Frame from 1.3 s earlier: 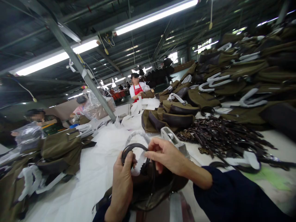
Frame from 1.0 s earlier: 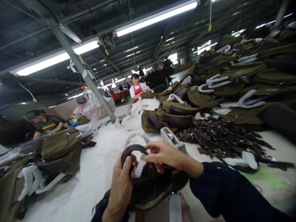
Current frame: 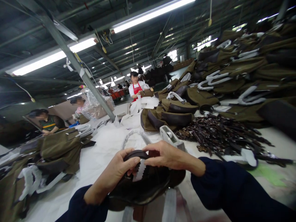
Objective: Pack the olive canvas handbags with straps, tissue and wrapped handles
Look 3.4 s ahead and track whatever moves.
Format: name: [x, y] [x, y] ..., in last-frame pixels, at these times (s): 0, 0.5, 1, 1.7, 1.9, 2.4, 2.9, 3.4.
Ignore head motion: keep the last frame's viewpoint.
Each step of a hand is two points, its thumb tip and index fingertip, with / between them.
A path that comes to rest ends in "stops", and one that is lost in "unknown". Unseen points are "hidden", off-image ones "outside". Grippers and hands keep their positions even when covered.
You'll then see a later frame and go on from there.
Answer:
coiled dark leather shoulder strap: [137, 163] [139, 163] [138, 165] [136, 161] [136, 160] [136, 157] [138, 151] [140, 148]
small white tissue strip: [140, 170] [142, 170] [141, 170] [137, 167] [137, 165] [136, 162] [139, 154] [140, 152]
left hand: [141, 157]/[140, 161] [138, 152]/[138, 163] [140, 154]/[139, 162] [138, 152]/[136, 155] [137, 149]/[135, 154] [130, 142]/[132, 150] [124, 143]/[129, 139] [139, 158]/[135, 170]
right hand: [146, 163]/[142, 159] [145, 156]/[141, 155] [142, 155]/[142, 156] [142, 146]/[146, 152] [142, 149]/[144, 153] [142, 148]/[147, 158] [144, 148]/[147, 155] [145, 148]/[147, 153]

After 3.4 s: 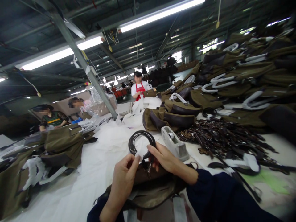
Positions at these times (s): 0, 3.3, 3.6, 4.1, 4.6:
olive canvas handbag with wrapped handles: [152, 190] [114, 168] [120, 167] [122, 172] [120, 172]
coiled dark leather shoulder strap: [142, 146] [173, 160] [173, 199] [173, 201] [171, 206]
small white tissue strip: [142, 149] hidden hidden hidden [148, 201]
left hand: [140, 155]/[137, 167] [105, 166]/[104, 162] [122, 197]/[118, 190] [141, 197]/[140, 195] [152, 211]/[151, 204]
right hand: [147, 146]/[148, 151] [176, 156]/[179, 166] [179, 188]/[182, 189] [183, 190]/[186, 192] [187, 197]/[193, 202]

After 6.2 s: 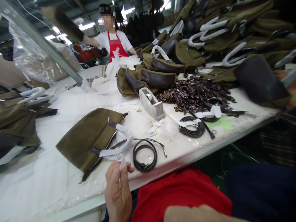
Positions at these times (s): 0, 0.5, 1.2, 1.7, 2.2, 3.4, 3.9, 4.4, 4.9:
coiled dark leather shoulder strap: [145, 155] [145, 155] [144, 163] [147, 171] [145, 156] stops
small white tissue strip: [123, 165] [105, 161] [114, 152] [110, 152] [138, 185] [139, 187] [138, 186] [138, 177] [137, 175]
left hand: [123, 169]/[127, 165] [109, 160]/[110, 149] [117, 150]/[118, 148] [116, 149]/[114, 145] [142, 175]/[140, 162] [142, 171]/[143, 160] [143, 172]/[143, 161] [140, 161]/[142, 162] [139, 159]/[140, 161]

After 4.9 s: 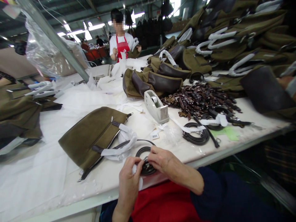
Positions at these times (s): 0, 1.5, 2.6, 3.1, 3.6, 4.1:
small white tissue strip: [139, 178] [135, 182] [139, 190] [139, 190] [139, 190] [134, 184]
left hand: [142, 162]/[142, 164] [140, 167]/[143, 168] [144, 173]/[147, 168] [144, 174]/[147, 167] [144, 174]/[146, 168] [138, 172]/[137, 163]
right hand: [150, 161]/[152, 165] [154, 167]/[152, 164] [152, 151]/[151, 152] [148, 150]/[148, 151] [148, 151]/[148, 152] [146, 151]/[145, 152]

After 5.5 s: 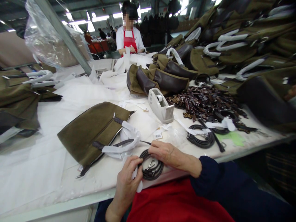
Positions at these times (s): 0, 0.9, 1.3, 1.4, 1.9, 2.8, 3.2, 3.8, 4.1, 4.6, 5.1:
small white tissue strip: [138, 181] [136, 181] [135, 172] [135, 171] [137, 169] hidden hidden [141, 186] [142, 187] [133, 180] [135, 186]
left hand: [139, 167]/[143, 162] [140, 165]/[144, 164] [144, 167]/[144, 164] [143, 166]/[144, 164] [140, 164]/[142, 161] [140, 164]/[143, 156] [140, 164]/[144, 155] [142, 172]/[147, 166] [144, 172]/[149, 169] [136, 169]/[139, 164] [136, 169]/[142, 164]
right hand: [152, 156]/[151, 156] [150, 157]/[148, 157] [150, 156]/[149, 154] [150, 156]/[149, 154] [149, 156]/[150, 156] [155, 156]/[155, 157] [156, 158]/[157, 158] [153, 153]/[155, 155] [166, 165]/[156, 164] [165, 171]/[160, 170] [168, 173]/[164, 175]

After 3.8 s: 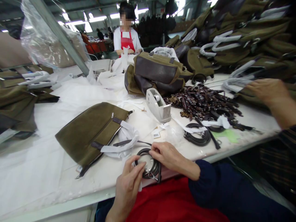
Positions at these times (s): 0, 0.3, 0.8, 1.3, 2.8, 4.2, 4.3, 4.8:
small white tissue strip: [140, 184] [141, 185] [132, 178] [134, 184] [131, 171] [138, 181] [139, 179] [137, 178]
left hand: [141, 171]/[146, 164] [143, 170]/[148, 168] [135, 168]/[137, 163] [135, 168]/[141, 163] [139, 163]/[135, 153] [139, 159]/[140, 152] [139, 159]/[140, 152] [138, 160]/[138, 150]
right hand: [151, 152]/[153, 154] [164, 163]/[154, 163] [163, 169]/[158, 168] [166, 171]/[162, 173] [167, 175]/[164, 173] [148, 167]/[148, 169] [148, 167]/[149, 168] [153, 162]/[153, 164]

